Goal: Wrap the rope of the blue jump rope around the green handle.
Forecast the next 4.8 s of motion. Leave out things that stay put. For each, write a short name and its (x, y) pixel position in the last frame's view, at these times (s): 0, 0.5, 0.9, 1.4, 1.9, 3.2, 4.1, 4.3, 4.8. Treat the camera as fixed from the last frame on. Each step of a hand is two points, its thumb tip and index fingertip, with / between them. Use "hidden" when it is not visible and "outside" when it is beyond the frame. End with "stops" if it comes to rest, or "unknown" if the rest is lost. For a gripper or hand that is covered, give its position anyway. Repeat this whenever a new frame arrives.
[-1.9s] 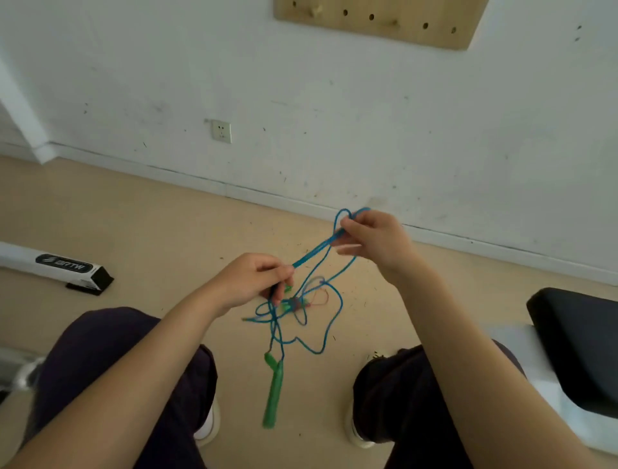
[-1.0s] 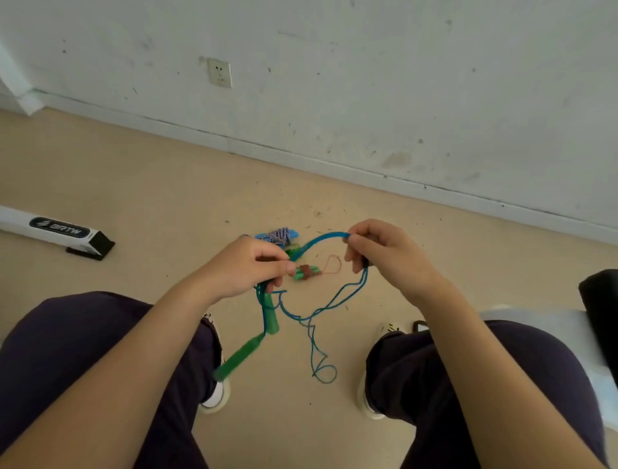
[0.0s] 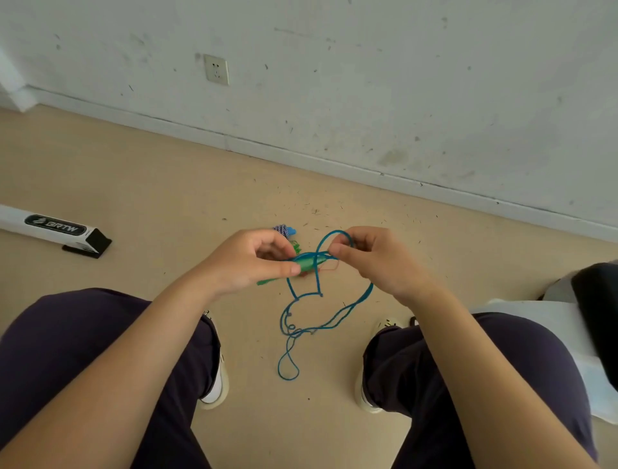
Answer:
blue jump rope with green handles: (307, 269) (302, 275) (315, 279) (318, 298) (307, 279) (261, 254) (281, 254) (281, 261) (272, 260)
left hand: (301, 272)/(294, 258) (291, 258)/(295, 266) (309, 277)/(302, 262) (291, 274)/(307, 268) (308, 272)/(310, 252) (265, 227)/(263, 226) (304, 246)/(303, 247) (308, 245)/(304, 247) (285, 236)/(283, 239)
right hand: (332, 245)/(333, 255) (326, 249)/(337, 262) (328, 241)/(339, 257) (325, 240)/(336, 269) (321, 264)/(311, 262) (325, 260)/(331, 269) (307, 268)/(314, 265) (308, 269)/(317, 267) (340, 241)/(336, 252)

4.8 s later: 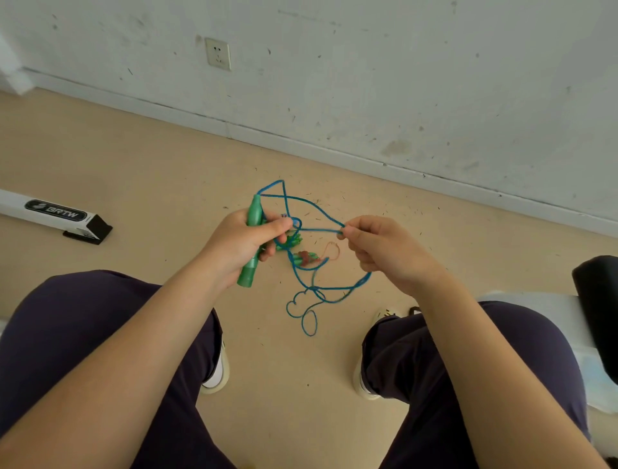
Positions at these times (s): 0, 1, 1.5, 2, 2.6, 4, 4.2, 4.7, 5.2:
blue jump rope with green handles: (275, 247) (316, 312) (284, 296) (285, 264) (279, 279) (296, 264) (300, 260) (268, 206) (260, 194)
left hand: (288, 223)/(286, 225) (326, 283)/(332, 252) (315, 265)/(317, 271) (311, 265)/(302, 270) (302, 264)/(301, 270) (316, 274)/(313, 275) (310, 276)/(304, 280) (279, 213)/(278, 222) (271, 197)/(277, 209)
right hand: (344, 229)/(339, 240) (311, 246)/(317, 272) (312, 255)/(319, 263) (313, 250)/(315, 255) (347, 220)/(345, 217) (318, 248)/(314, 243) (327, 238)/(324, 235) (344, 212)/(345, 214) (347, 214)/(352, 219)

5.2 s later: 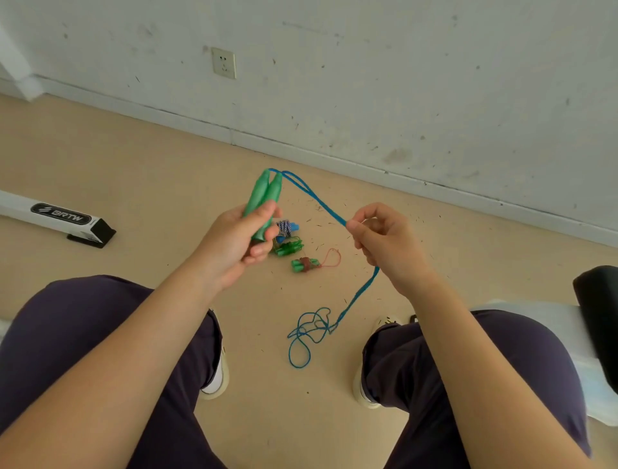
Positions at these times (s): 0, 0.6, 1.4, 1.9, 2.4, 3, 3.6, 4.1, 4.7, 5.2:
blue jump rope with green handles: (264, 201) (321, 288) (323, 254) (312, 227) (311, 229) (319, 266) (321, 273) (307, 228) (313, 262) (319, 268)
left hand: (275, 204)/(280, 216) (330, 282)/(321, 301) (318, 258)/(320, 261) (301, 234)/(308, 216) (304, 234)/(314, 230) (308, 269)/(315, 268) (313, 276)/(320, 256) (299, 232)/(306, 221) (304, 263)/(318, 247) (320, 279)/(320, 263)
right hand: (349, 222)/(353, 227) (309, 264)/(314, 258) (325, 232)/(318, 238) (316, 241)/(312, 249) (316, 233)/(314, 255) (335, 227)/(334, 240) (314, 244)/(325, 251) (319, 222)/(306, 241) (333, 221)/(336, 238) (324, 225)/(322, 239)

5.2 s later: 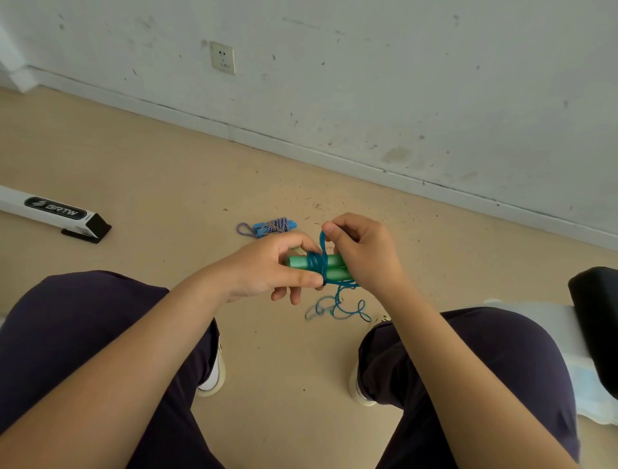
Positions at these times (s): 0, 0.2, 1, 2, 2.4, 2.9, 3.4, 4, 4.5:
blue jump rope with green handles: (319, 266) (318, 268) (314, 239) (284, 221) (318, 268) (315, 253) (297, 212) (310, 257) (316, 262)
left hand: (320, 277)/(319, 261) (323, 275)/(321, 265) (310, 250)/(321, 223) (284, 231)/(283, 217) (316, 274)/(325, 264) (318, 259)/(319, 245) (293, 213)/(295, 209) (309, 259)/(320, 243) (323, 265)/(329, 255)
right hand: (324, 223)/(322, 237) (322, 226)/(320, 240) (328, 214)/(321, 231) (309, 239)/(316, 255) (320, 230)/(321, 241) (319, 224)/(330, 242) (309, 242)/(297, 237) (321, 238)/(321, 249) (309, 245)/(333, 236)

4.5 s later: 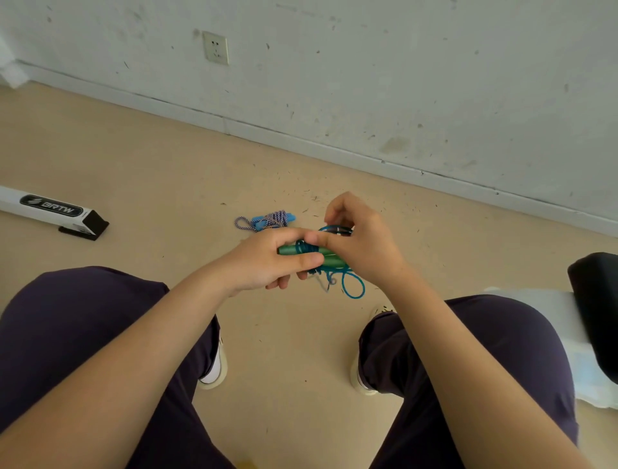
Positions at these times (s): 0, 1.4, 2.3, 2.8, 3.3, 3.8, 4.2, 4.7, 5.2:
blue jump rope with green handles: (314, 253) (316, 259) (314, 270) (309, 252) (304, 234) (277, 209) (263, 196) (300, 233) (282, 214)
left hand: (320, 256)/(327, 245) (305, 268)/(329, 237) (315, 281)/(322, 262) (310, 242)/(320, 210) (300, 220)/(305, 216) (268, 200)/(274, 201) (267, 198)/(258, 187) (302, 234)/(301, 219) (290, 220)/(282, 198)
right hand: (306, 236)/(331, 226) (308, 242)/(331, 239) (300, 255)/(329, 251) (320, 218)/(331, 227) (311, 224)/(306, 226) (314, 237)/(310, 239) (318, 254)/(331, 270) (304, 255)/(306, 220) (307, 243)/(308, 259)

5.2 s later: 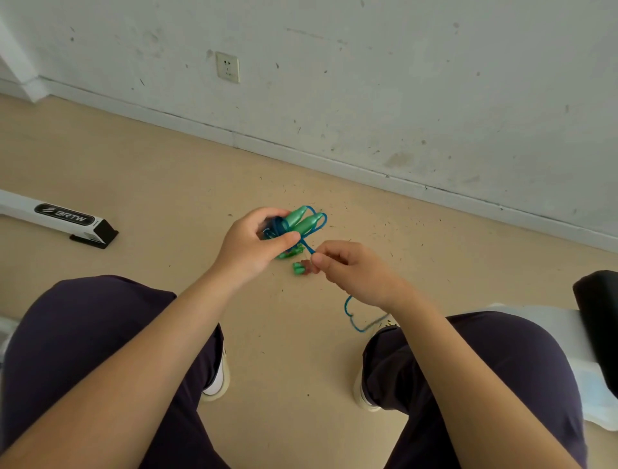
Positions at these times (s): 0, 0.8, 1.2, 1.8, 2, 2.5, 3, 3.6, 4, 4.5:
blue jump rope with green handles: (290, 227) (294, 225) (303, 253) (314, 271) (314, 270) (308, 240) (287, 220) (316, 273) (314, 272) (304, 250)
left hand: (297, 233)/(290, 212) (293, 219)/(294, 215) (310, 254)/(317, 234) (326, 273)/(325, 260) (327, 273)/(334, 233) (320, 261)/(317, 226) (300, 231)/(286, 207) (335, 284)/(325, 266) (323, 267)/(336, 230) (310, 248)/(317, 232)
right hand: (313, 256)/(315, 272) (309, 259)/(313, 271) (324, 246)/(320, 249) (311, 258)/(339, 239) (312, 256)/(342, 254) (339, 211)/(314, 245) (306, 256)/(311, 265) (322, 258)/(333, 254) (320, 252)/(337, 252) (332, 233)/(324, 246)

